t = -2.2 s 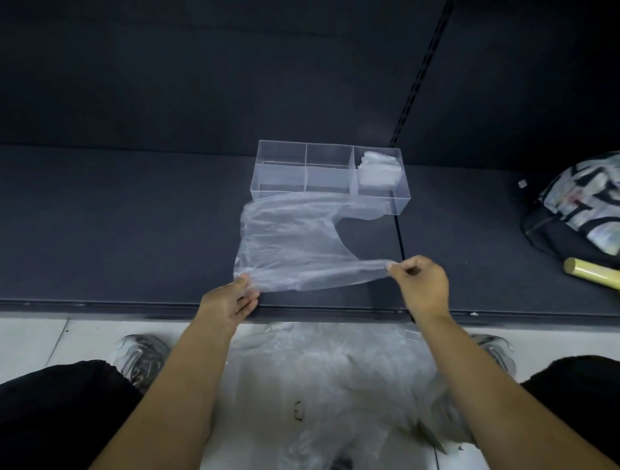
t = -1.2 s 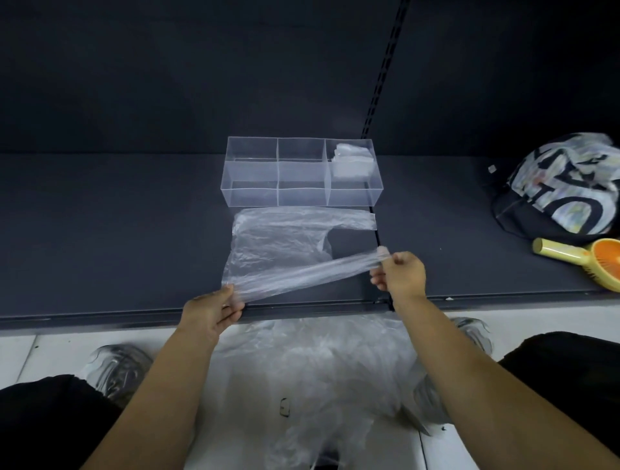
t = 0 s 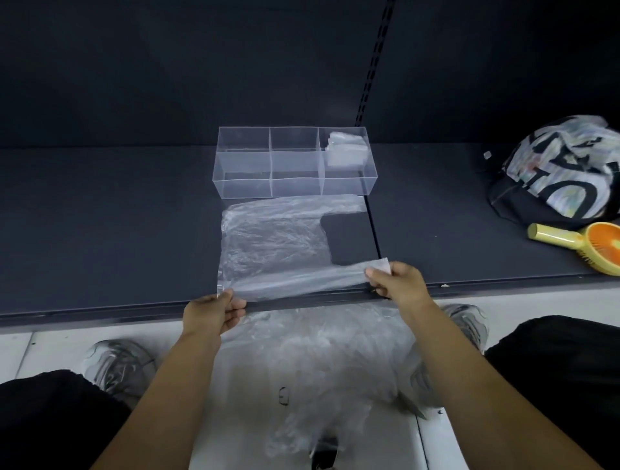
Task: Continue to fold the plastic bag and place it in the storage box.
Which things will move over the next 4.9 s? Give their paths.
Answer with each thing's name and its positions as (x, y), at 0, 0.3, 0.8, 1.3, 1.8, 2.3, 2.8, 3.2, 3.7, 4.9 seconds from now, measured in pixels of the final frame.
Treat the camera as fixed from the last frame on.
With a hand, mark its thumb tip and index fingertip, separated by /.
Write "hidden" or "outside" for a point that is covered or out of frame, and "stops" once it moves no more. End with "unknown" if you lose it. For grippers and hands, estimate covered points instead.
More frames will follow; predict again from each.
translucent plastic bag: (281, 246) (284, 246) (288, 251) (287, 256) (296, 255) (297, 255) (297, 254) (289, 250) (291, 253) (277, 236)
left hand: (231, 290)/(234, 297) (236, 291)/(238, 298) (218, 258)/(220, 262) (267, 249)/(255, 219) (258, 237)/(236, 212) (260, 239)/(236, 213) (259, 240)/(234, 213) (247, 230)/(232, 212) (256, 265)/(236, 239) (217, 236)/(214, 235)
right hand: (367, 271)/(371, 276) (389, 262)/(397, 260) (357, 247)/(363, 231) (303, 226)/(318, 203) (368, 195)/(370, 197) (368, 196)/(375, 199) (376, 193)/(376, 202) (350, 205)/(350, 195) (341, 252)/(357, 227) (365, 228)/(366, 237)

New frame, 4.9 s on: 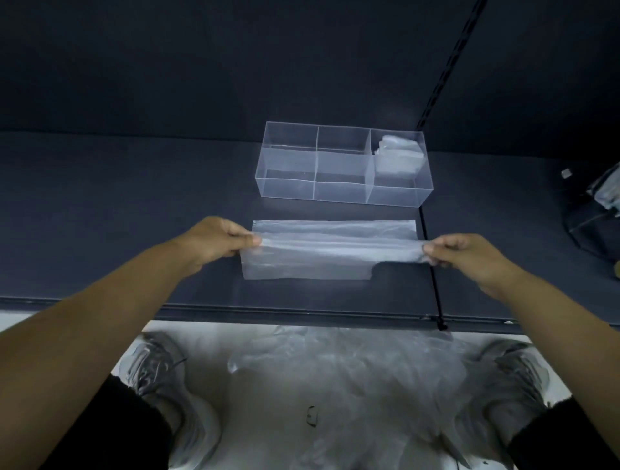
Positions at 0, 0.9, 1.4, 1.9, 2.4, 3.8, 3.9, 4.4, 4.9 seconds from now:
translucent plastic bag: (325, 249) (318, 244) (326, 246) (321, 244) (319, 249) (325, 244) (333, 240) (332, 245) (340, 252)
left hand: (262, 242)/(259, 241) (306, 265)/(296, 227) (304, 270)/(293, 229) (305, 269)/(287, 223) (286, 282)/(292, 266) (313, 278)/(303, 253) (311, 278)/(305, 251) (315, 275)/(303, 253) (306, 278)/(306, 247)
right hand: (423, 249)/(425, 259) (336, 230)/(332, 214) (358, 245)/(377, 218) (355, 269)/(354, 270) (333, 286)/(340, 252) (333, 230)/(341, 216) (295, 249)/(297, 228) (399, 241)/(402, 219) (414, 257)/(419, 259)

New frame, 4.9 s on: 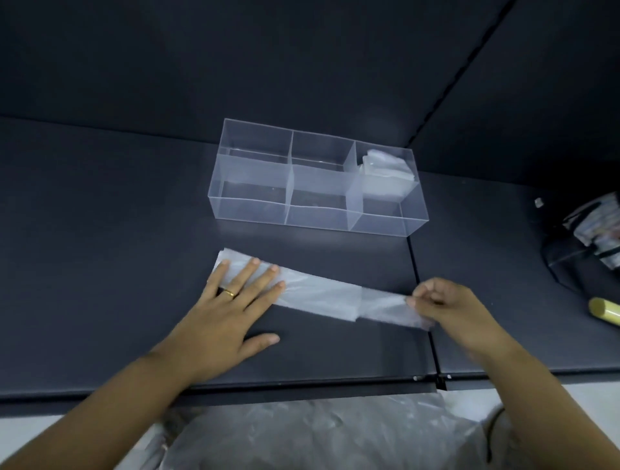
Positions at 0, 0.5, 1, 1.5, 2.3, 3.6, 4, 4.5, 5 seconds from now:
translucent plastic bag: (320, 294) (326, 323) (314, 312) (322, 319) (309, 298) (292, 295) (315, 200) (330, 165) (321, 173)
left hand: (277, 334)/(275, 286) (400, 359)/(411, 327) (310, 292)/(329, 291) (295, 271)/(300, 253) (305, 290)/(308, 307) (309, 312)/(283, 230) (283, 202)/(282, 196) (289, 243)/(290, 200) (279, 304)/(277, 269)
right hand: (407, 300)/(413, 303) (424, 340)/(410, 334) (339, 336)/(338, 320) (350, 337)/(352, 330) (316, 309)/(320, 293) (303, 298)/(307, 278) (332, 191)/(338, 204) (344, 158)/(358, 150) (336, 146)/(346, 168)

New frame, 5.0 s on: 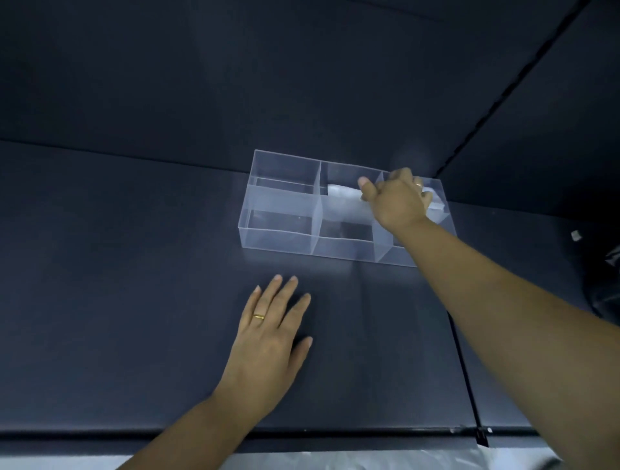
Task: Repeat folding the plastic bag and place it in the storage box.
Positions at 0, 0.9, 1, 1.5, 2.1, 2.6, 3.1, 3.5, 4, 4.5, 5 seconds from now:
translucent plastic bag: hidden outside outside outside (371, 391) (366, 395) (355, 375) (360, 404) (347, 377) (286, 360) (254, 360)
left hand: (305, 339)/(303, 302) (312, 401)/(308, 340) (310, 394)/(310, 345) outside/(368, 407) (344, 358)/(336, 353) (295, 324)/(303, 321) (303, 334)/(309, 348) (301, 328)/(307, 343) (269, 328)/(265, 337) (255, 249)/(256, 270) (211, 261)/(216, 280)
right hand: (364, 176)/(373, 198) (268, 461)/(278, 468) (278, 467)/outside (567, 414)/(532, 430) (426, 385)/(431, 317) (408, 322)/(411, 349) (384, 343)/(391, 328) (338, 346)/(327, 309) (375, 279)/(393, 294) (365, 311)/(359, 302) (345, 339)/(351, 321)

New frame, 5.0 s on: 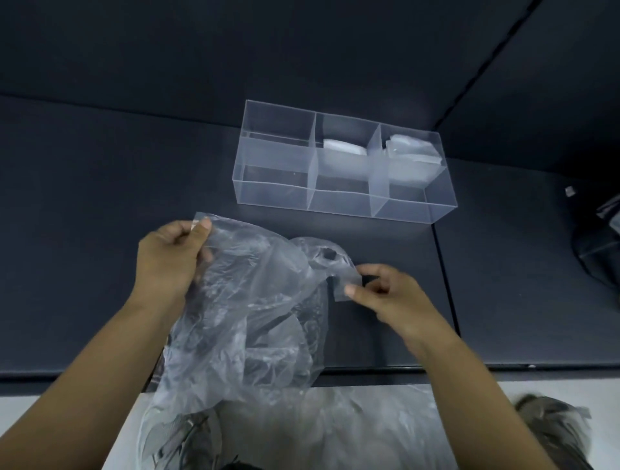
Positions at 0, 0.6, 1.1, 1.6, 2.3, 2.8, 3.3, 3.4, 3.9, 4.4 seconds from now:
translucent plastic bag: (254, 310) (269, 306) (292, 287) (289, 292) (296, 278) (294, 291) (323, 308) (324, 313) (315, 305) (321, 307)
left hand: (206, 216)/(213, 234) (197, 216)/(211, 235) (188, 238)/(207, 254) (226, 300)/(229, 303) (238, 321)/(236, 315) (245, 348)/(237, 323) (263, 374)/(244, 331) (246, 334)/(218, 309) (294, 297)/(275, 250) (247, 391)/(273, 364)
right hand: (341, 289)/(347, 272) (411, 252)/(417, 254) (397, 246)/(387, 269) (343, 314)/(327, 296) (431, 296)/(448, 306) (453, 303)/(446, 292) (472, 357)/(479, 356) (470, 350)/(487, 335) (338, 287)/(358, 250) (299, 411)/(308, 364)

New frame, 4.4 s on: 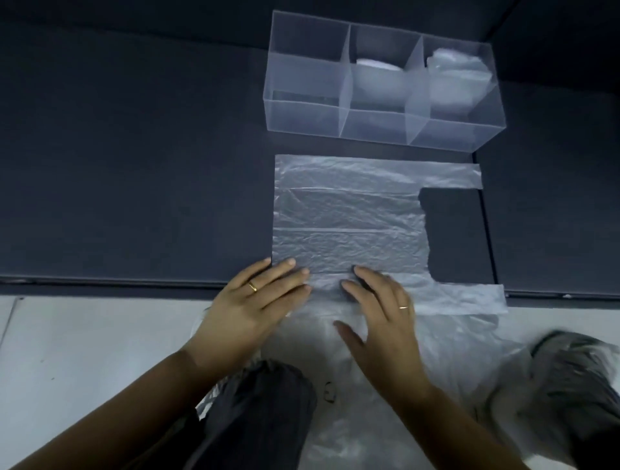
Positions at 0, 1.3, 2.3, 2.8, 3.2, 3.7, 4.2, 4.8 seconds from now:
translucent plastic bag: (354, 233) (360, 210) (350, 209) (352, 206) (358, 201) (358, 191) (358, 191) (363, 190)
left hand: (285, 305)/(308, 282) (319, 206)/(315, 184) (328, 234)/(284, 175) (348, 261)/(343, 214) (328, 239)/(343, 219) (295, 197)/(301, 201) (295, 187)/(299, 173) (330, 217)/(310, 168)
right hand: (333, 325)/(341, 284) (472, 187)/(467, 206) (400, 197)/(420, 165) (393, 245)/(397, 241) (386, 232)/(396, 205) (396, 198)/(401, 212) (399, 191)/(412, 207) (331, 207)/(342, 169)

